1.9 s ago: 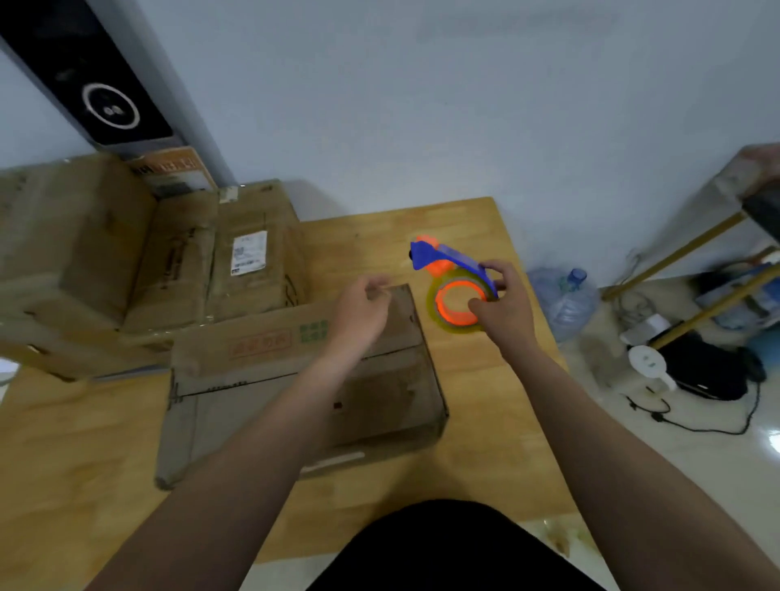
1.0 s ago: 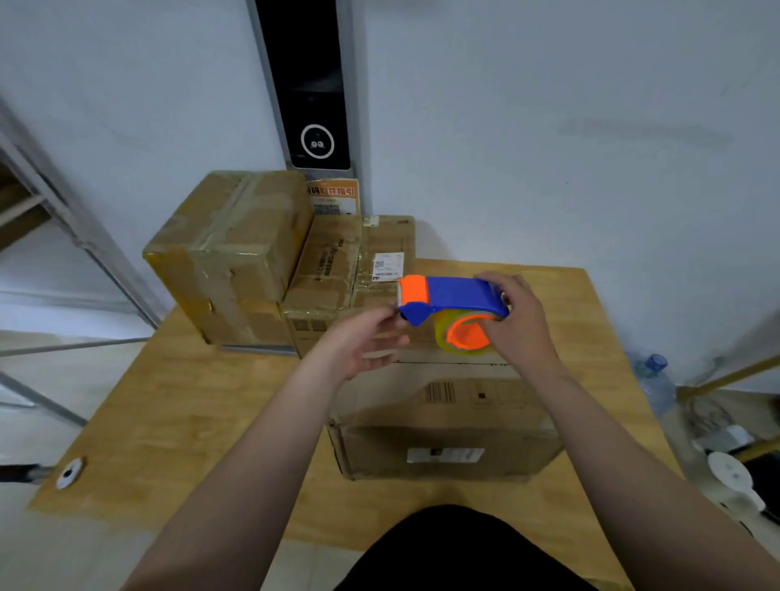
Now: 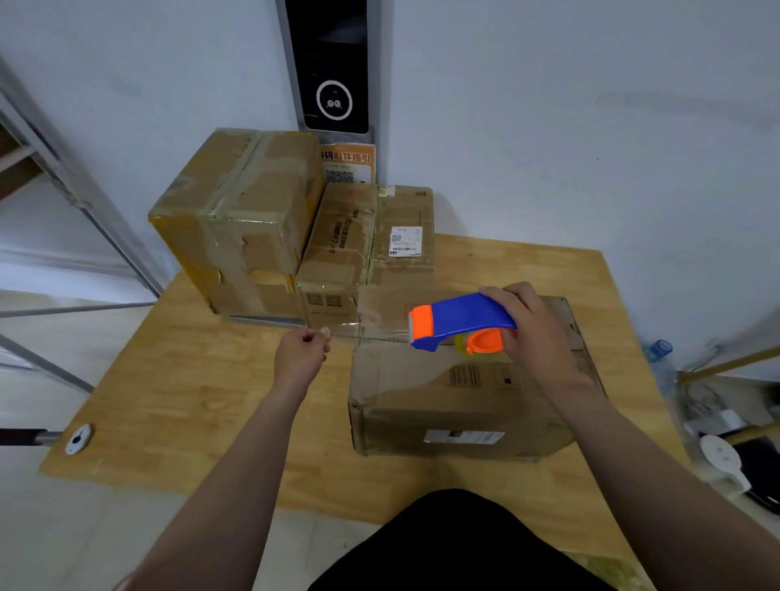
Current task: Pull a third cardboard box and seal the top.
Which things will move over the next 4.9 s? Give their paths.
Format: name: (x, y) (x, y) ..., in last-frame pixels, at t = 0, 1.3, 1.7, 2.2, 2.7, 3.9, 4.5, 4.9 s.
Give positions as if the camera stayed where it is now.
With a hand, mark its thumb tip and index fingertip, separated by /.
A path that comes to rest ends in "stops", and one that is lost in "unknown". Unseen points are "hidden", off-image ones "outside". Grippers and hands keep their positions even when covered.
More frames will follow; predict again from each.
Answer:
blue and orange tape dispenser: (463, 322) (456, 333) (457, 333) (461, 330) (558, 327) (551, 331) (551, 332) (516, 336)
cardboard box with red and green print: (469, 373) (469, 373) (480, 373) (476, 371) (479, 370) (476, 369) (479, 369) (438, 372)
left hand: (324, 327)/(330, 340) (352, 355)/(331, 351) (358, 325)/(363, 351) (357, 324)/(352, 349) (358, 321)/(352, 350) (499, 366)/(461, 333) (449, 348)/(401, 325) (393, 341)/(346, 322)
right hand: (500, 332)/(486, 289) (496, 349)/(478, 301) (495, 342)/(482, 297) (499, 344)/(482, 298) (599, 335)/(585, 292) (591, 338)/(572, 296) (585, 342)/(590, 297) (546, 351)/(548, 309)

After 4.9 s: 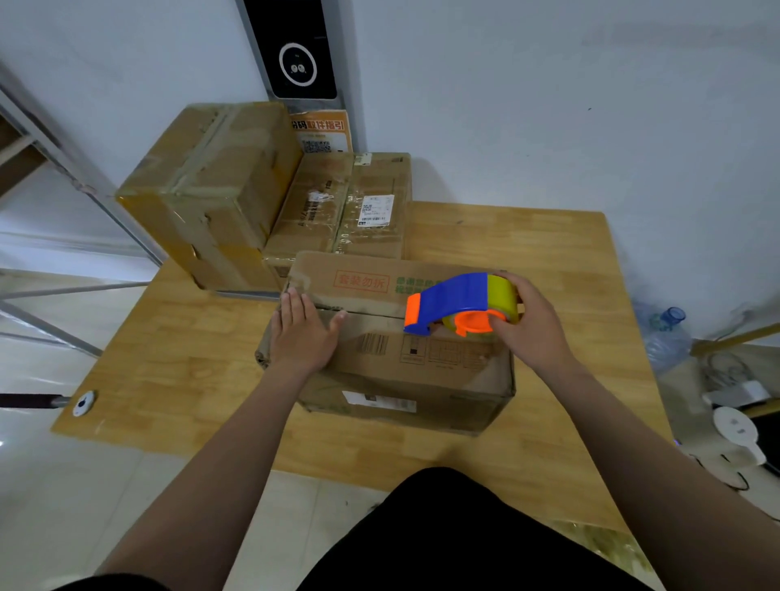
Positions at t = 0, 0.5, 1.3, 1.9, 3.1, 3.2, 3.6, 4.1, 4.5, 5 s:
blue and orange tape dispenser: (462, 303) (465, 302) (513, 309) (512, 311) (501, 308) (508, 309) (556, 317) (556, 319) (560, 321) (570, 328)
cardboard box with red and green print: (388, 341) (378, 340) (384, 337) (383, 336) (372, 330) (373, 331) (378, 332) (386, 334) (392, 336) (397, 335)
left hand: (340, 311)/(299, 294) (337, 304)/(290, 294) (401, 330)/(362, 303) (440, 334)/(410, 305) (488, 350)/(424, 308) (487, 348)/(424, 308) (489, 345)/(430, 307) (492, 335)/(465, 298) (486, 335)/(470, 301) (485, 334)/(473, 299)
right hand: (491, 319)/(495, 275) (502, 314)/(501, 280) (558, 321)/(556, 290) (553, 320)/(555, 293) (548, 324)/(547, 285) (557, 324)/(555, 285) (613, 330)/(611, 297) (602, 334)/(612, 278) (610, 335)/(596, 293) (619, 349)/(613, 304)

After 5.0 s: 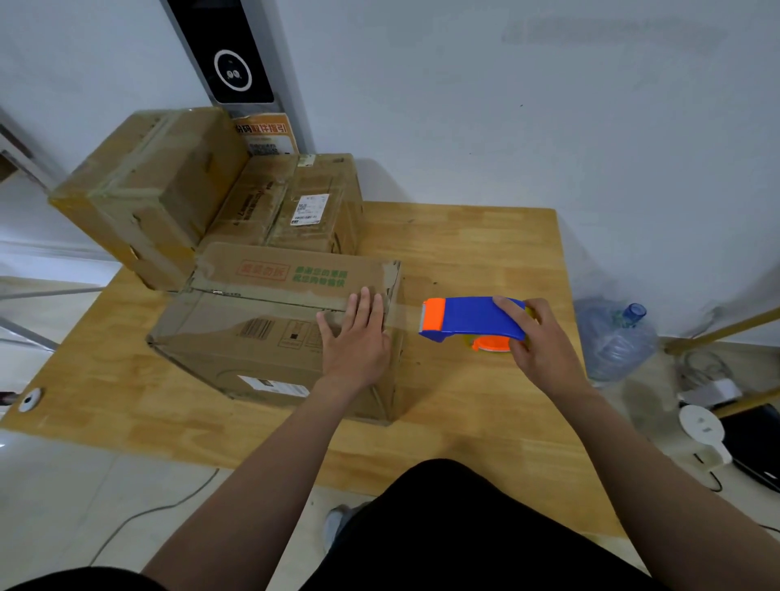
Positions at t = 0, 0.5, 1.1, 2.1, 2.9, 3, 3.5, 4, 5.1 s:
blue and orange tape dispenser: (475, 320) (466, 327) (450, 320) (466, 393) (489, 388) stops
cardboard box with red and green print: (283, 327) (282, 326) (283, 327) (289, 320) (268, 324) stops
left hand: (381, 326)/(373, 292) (381, 331)/(411, 307) (374, 340)/(410, 324) (390, 343)/(408, 293) (277, 322)/(289, 301) (266, 319)/(278, 297) (233, 315)/(229, 288) (224, 301)/(216, 281) (236, 316)/(250, 290)
right hand: (512, 339)/(499, 293) (505, 338)/(481, 299) (487, 326)/(460, 288) (492, 389)/(491, 367) (334, 302)/(337, 285) (295, 310)/(304, 292) (297, 319)/(333, 302) (356, 320)/(393, 308) (308, 319)/(327, 297)

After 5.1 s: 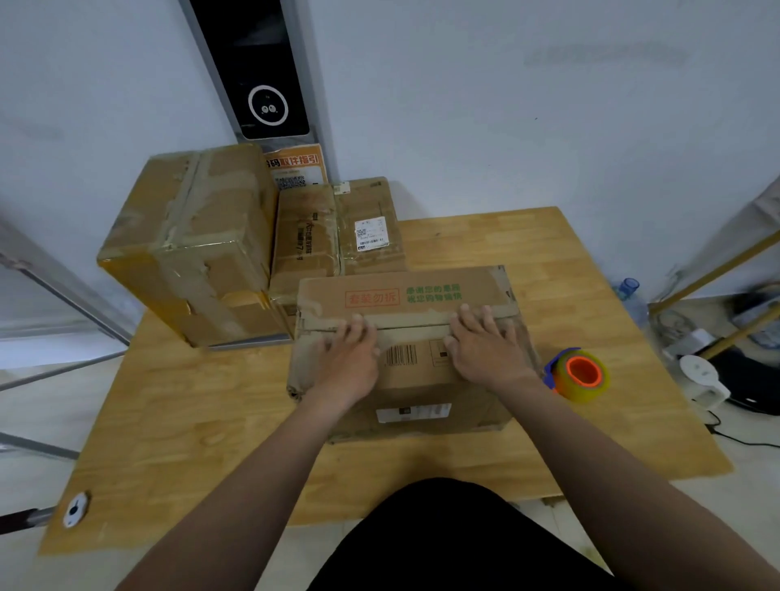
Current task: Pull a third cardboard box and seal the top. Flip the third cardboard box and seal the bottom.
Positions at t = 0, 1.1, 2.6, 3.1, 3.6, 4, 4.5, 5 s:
blue and orange tape dispenser: (576, 374) (576, 374) (576, 374) (576, 374) (568, 372) (566, 379) (626, 271) (595, 222)
cardboard box with red and green print: (408, 349) (410, 348) (509, 401) (492, 307) (485, 276) (487, 263) (497, 284) (497, 284)
left hand: (373, 346)/(372, 318) (342, 340)/(302, 323) (494, 515)/(506, 464) (472, 370)/(483, 340) (570, 345)/(561, 308) (572, 340)/(566, 300) (572, 268)/(573, 273) (551, 200)/(567, 223)
right hand: (452, 334)/(454, 311) (472, 332)/(496, 301) (592, 522)/(565, 447) (542, 374)/(540, 329) (594, 359)/(581, 341) (596, 364)/(590, 354) (674, 290)/(659, 247) (633, 237)/(634, 179)

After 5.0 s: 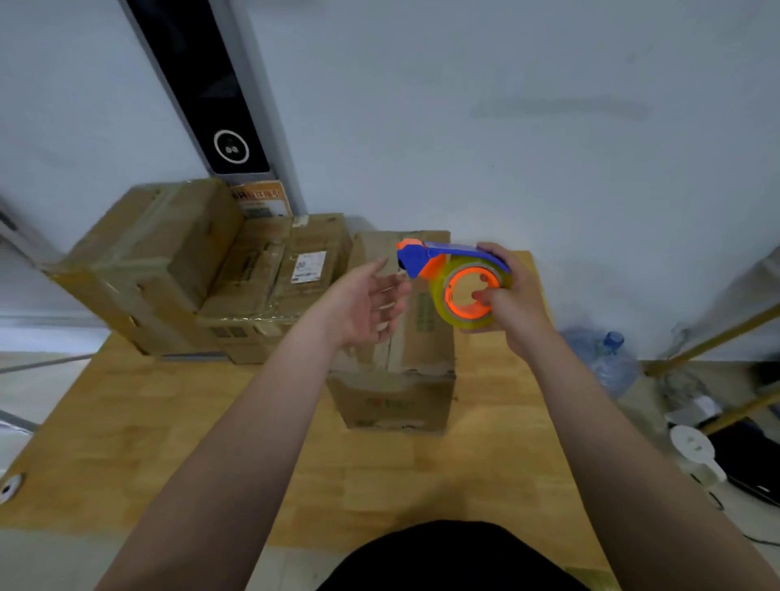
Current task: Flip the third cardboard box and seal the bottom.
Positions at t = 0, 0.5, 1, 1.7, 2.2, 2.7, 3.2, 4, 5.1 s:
blue and orange tape dispenser: (459, 281) (426, 278) (420, 293) (420, 329) (447, 360) (432, 363) stops
cardboard box with red and green print: (396, 335) (396, 335) (396, 335) (396, 335) (396, 335) (396, 335) (389, 323) stops
left hand: (391, 260)/(406, 283) (370, 280)/(374, 288) (367, 303)/(366, 312) (346, 321)/(355, 333) (302, 354)/(305, 368) (303, 357)/(304, 367) (321, 358)/(316, 347) (336, 354)/(334, 342) (372, 338)/(357, 317)
right hand: (480, 302)/(476, 246) (455, 296)/(443, 240) (455, 307)/(439, 253) (466, 347)/(440, 291) (479, 367)/(467, 328) (455, 371)/(441, 333) (455, 364)/(441, 327) (462, 366)/(450, 330) (464, 375)/(443, 329)

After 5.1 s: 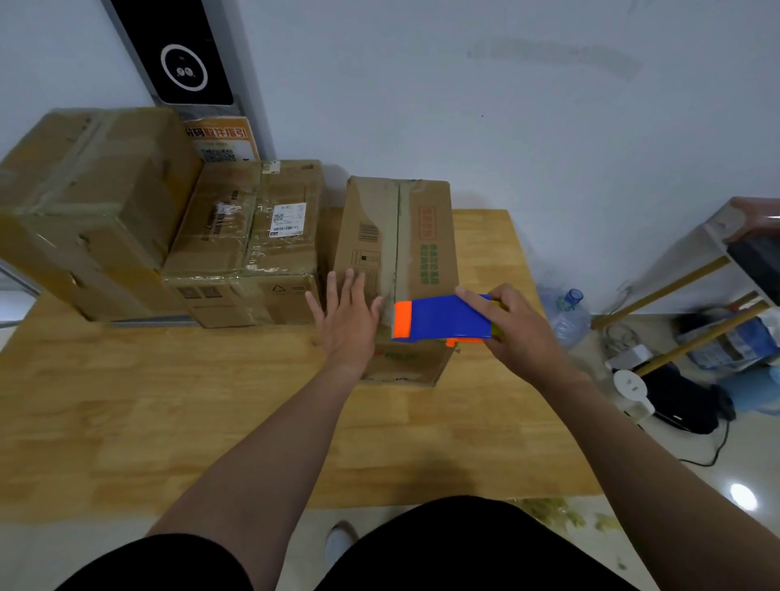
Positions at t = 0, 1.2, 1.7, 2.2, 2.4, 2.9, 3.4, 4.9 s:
blue and orange tape dispenser: (446, 318) (498, 323) (495, 323) (515, 323) (515, 321) (514, 324) (530, 327) (509, 378)
cardboard box with red and green print: (395, 275) (416, 274) (420, 275) (424, 276) (427, 275) (427, 273) (431, 274) (437, 254)
left hand: (377, 296)/(357, 274) (431, 291)/(413, 266) (423, 289)/(401, 266) (419, 290)/(404, 269) (416, 295)/(405, 276) (448, 292)/(438, 275) (445, 294)/(433, 278) (448, 288)/(428, 278)
right hand: (477, 331)/(462, 284) (525, 332)/(513, 293) (526, 340)/(510, 302) (539, 333)/(531, 300) (537, 332)/(527, 300) (542, 342)/(528, 306) (555, 344)/(548, 311) (537, 377)/(513, 355)

